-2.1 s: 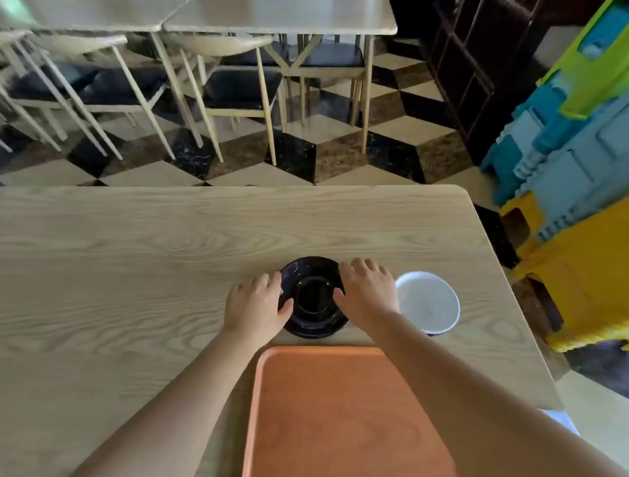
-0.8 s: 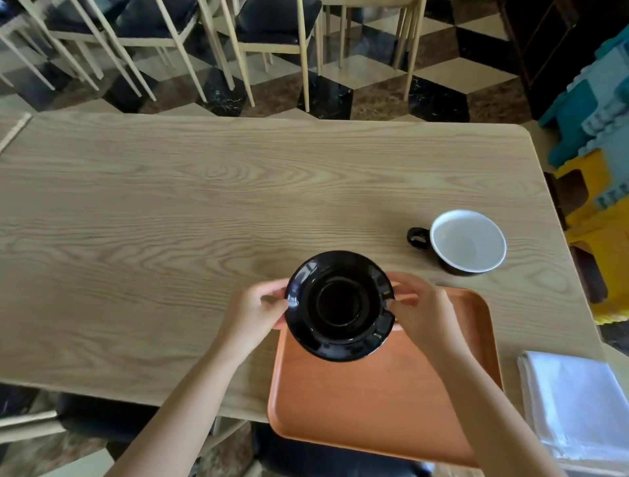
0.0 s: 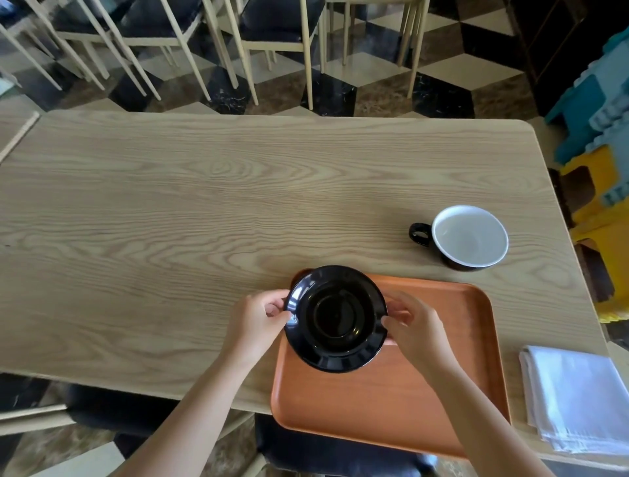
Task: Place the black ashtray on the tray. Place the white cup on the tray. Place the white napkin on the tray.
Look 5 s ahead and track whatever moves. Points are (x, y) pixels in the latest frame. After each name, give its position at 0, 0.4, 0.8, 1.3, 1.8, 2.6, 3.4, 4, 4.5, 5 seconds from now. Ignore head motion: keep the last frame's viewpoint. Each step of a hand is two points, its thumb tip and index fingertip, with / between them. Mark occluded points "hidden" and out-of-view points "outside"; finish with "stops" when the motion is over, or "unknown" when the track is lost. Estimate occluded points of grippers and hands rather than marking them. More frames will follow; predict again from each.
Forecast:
white cup with black handle: (469, 237) (469, 237) (469, 237) (464, 238) (472, 257) (466, 302) (471, 303) stops
folded white napkin: (577, 399) (577, 399) (577, 399) (577, 399) (577, 399) (577, 399) (577, 399) (570, 397) (602, 421) (474, 404)
left hand: (290, 314)/(295, 292) (286, 311)/(288, 296) (396, 254)/(396, 222) (434, 260)/(435, 239) (439, 289)/(436, 265) (438, 331)/(430, 308) (565, 440)/(578, 389) (540, 473)/(541, 425) (546, 422)/(544, 400) (435, 406)/(436, 378)
right hand: (386, 322)/(374, 293) (392, 316)/(378, 303) (481, 263)/(486, 234) (480, 274)/(482, 256) (497, 300)/(507, 281) (492, 346)/(500, 328) (599, 409)/(607, 374) outside/(606, 397) outside (522, 425)/(494, 389)

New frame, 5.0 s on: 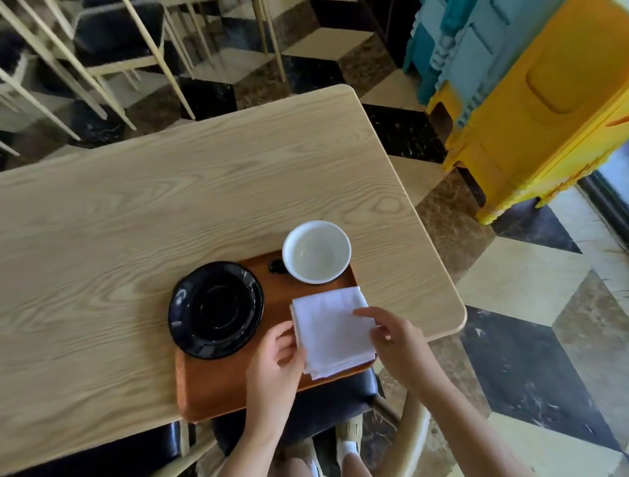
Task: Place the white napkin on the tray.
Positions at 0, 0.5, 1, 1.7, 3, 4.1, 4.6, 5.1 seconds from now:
white cup with black handle: (316, 252) (316, 252) (316, 252) (316, 252) (316, 252) (303, 265) stops
left hand: (308, 345)/(300, 324) (307, 363)/(299, 321) (311, 374)/(309, 337) (195, 386)/(198, 354) (262, 279)/(253, 249) (269, 270)/(272, 247) (262, 291)/(262, 273) (329, 374)/(325, 335)
right hand: (377, 330)/(351, 312) (364, 344)/(355, 322) (326, 340)/(334, 328) (263, 351)/(251, 338) (316, 272)/(316, 247) (340, 264)/(324, 238) (345, 286)/(338, 262) (347, 349)/(339, 319)

